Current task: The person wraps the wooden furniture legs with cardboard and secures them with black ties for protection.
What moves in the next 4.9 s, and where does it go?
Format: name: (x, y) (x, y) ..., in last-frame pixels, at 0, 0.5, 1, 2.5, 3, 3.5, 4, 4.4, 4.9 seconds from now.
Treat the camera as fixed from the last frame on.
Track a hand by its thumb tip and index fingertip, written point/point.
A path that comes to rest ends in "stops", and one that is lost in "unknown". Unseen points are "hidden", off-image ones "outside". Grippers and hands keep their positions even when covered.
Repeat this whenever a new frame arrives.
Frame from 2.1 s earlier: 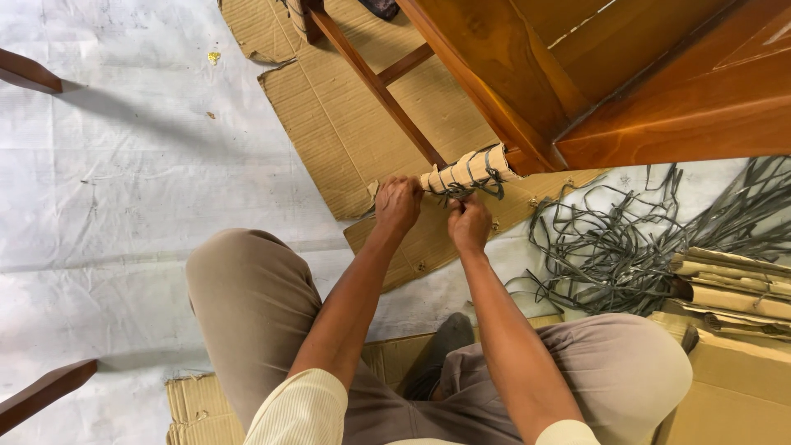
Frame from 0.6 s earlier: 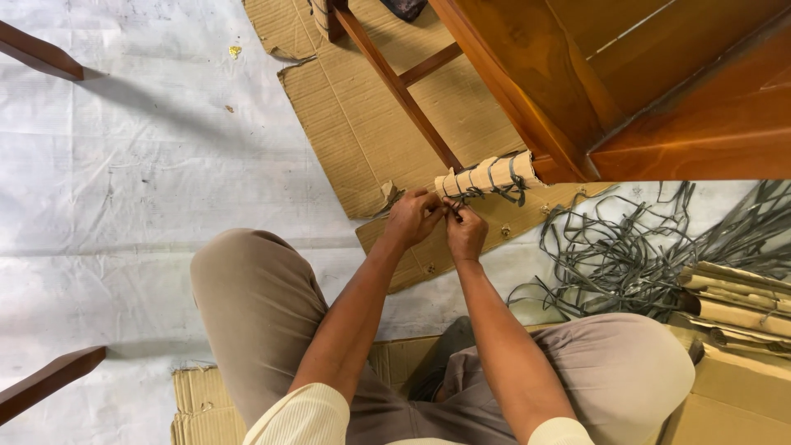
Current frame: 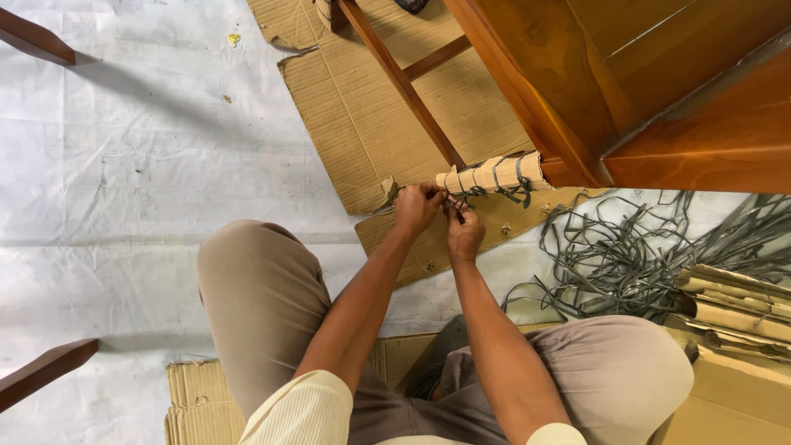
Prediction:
black tie strip: (451, 198) (449, 193) (449, 196) (467, 202) (463, 197) (472, 193) (474, 201) (475, 206) (531, 279)
left hand: (444, 191)/(442, 191) (441, 193)/(441, 192) (442, 192)/(441, 190) (444, 200)/(447, 195) (442, 194)/(445, 189) (445, 187)/(444, 185) (450, 198)/(447, 202) (448, 197)/(447, 199) (440, 156)/(439, 155)
right hand: (450, 205)/(449, 197) (452, 198)/(455, 200) (449, 199)/(450, 196) (449, 203)/(446, 200) (449, 204)/(451, 204) (450, 209)/(454, 212) (450, 212)/(452, 216) (447, 215)/(449, 221) (506, 197)/(513, 194)

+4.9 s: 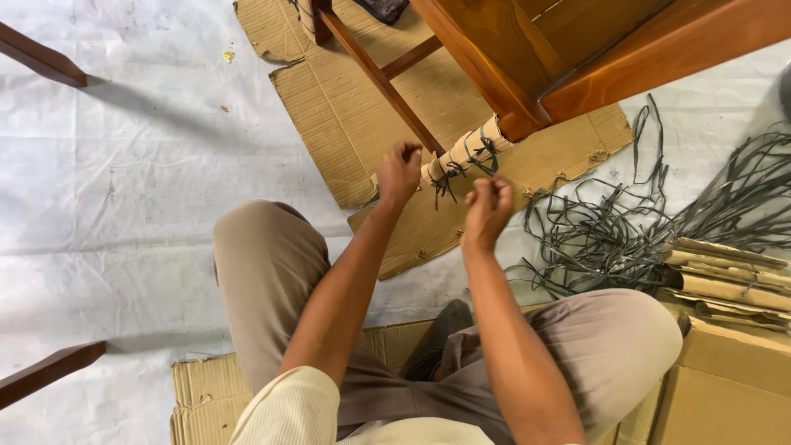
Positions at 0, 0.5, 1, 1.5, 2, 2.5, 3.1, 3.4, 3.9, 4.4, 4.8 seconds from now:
wooden chair: (556, 43) (556, 43) (571, 3) (571, 3) outside outside outside outside outside outside outside
flat torn cardboard sheet: (389, 130) (389, 130) (389, 130) (389, 130) (389, 130) (389, 130) (414, 142) (424, 146) (422, 165) (415, 169) (415, 169)
left hand: (420, 151)/(419, 150) (379, 8)/(381, 4) outside outside outside outside outside outside outside (402, 68)/(364, 51) (454, 165)/(451, 170)
right hand: (479, 180)/(486, 177) (614, 90)/(649, 51) (541, 75)/(658, 39) (541, 78)/(617, 43) (543, 84)/(608, 43) (543, 96)/(617, 46) (602, 65)/(666, 15) (634, 69)/(697, 10) (675, 70)/(727, 12) (671, 70)/(712, 17) (676, 79)/(691, 46)

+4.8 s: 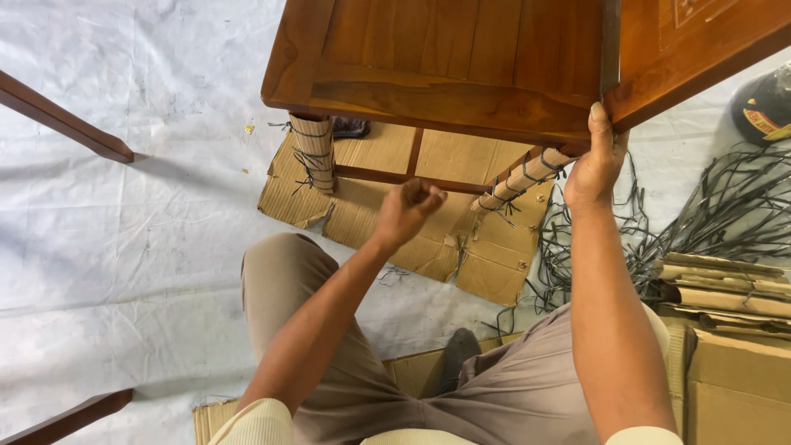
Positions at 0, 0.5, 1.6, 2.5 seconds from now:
wooden chair: (476, 56) (456, 70) stops
left hand: (440, 193)/(438, 197) (483, 258)/(478, 251) (443, 293)/(443, 282) (417, 280)/(419, 275)
right hand: (598, 111)/(612, 87) (536, 189)/(584, 164) (467, 280)/(481, 266) (424, 268)/(422, 259)

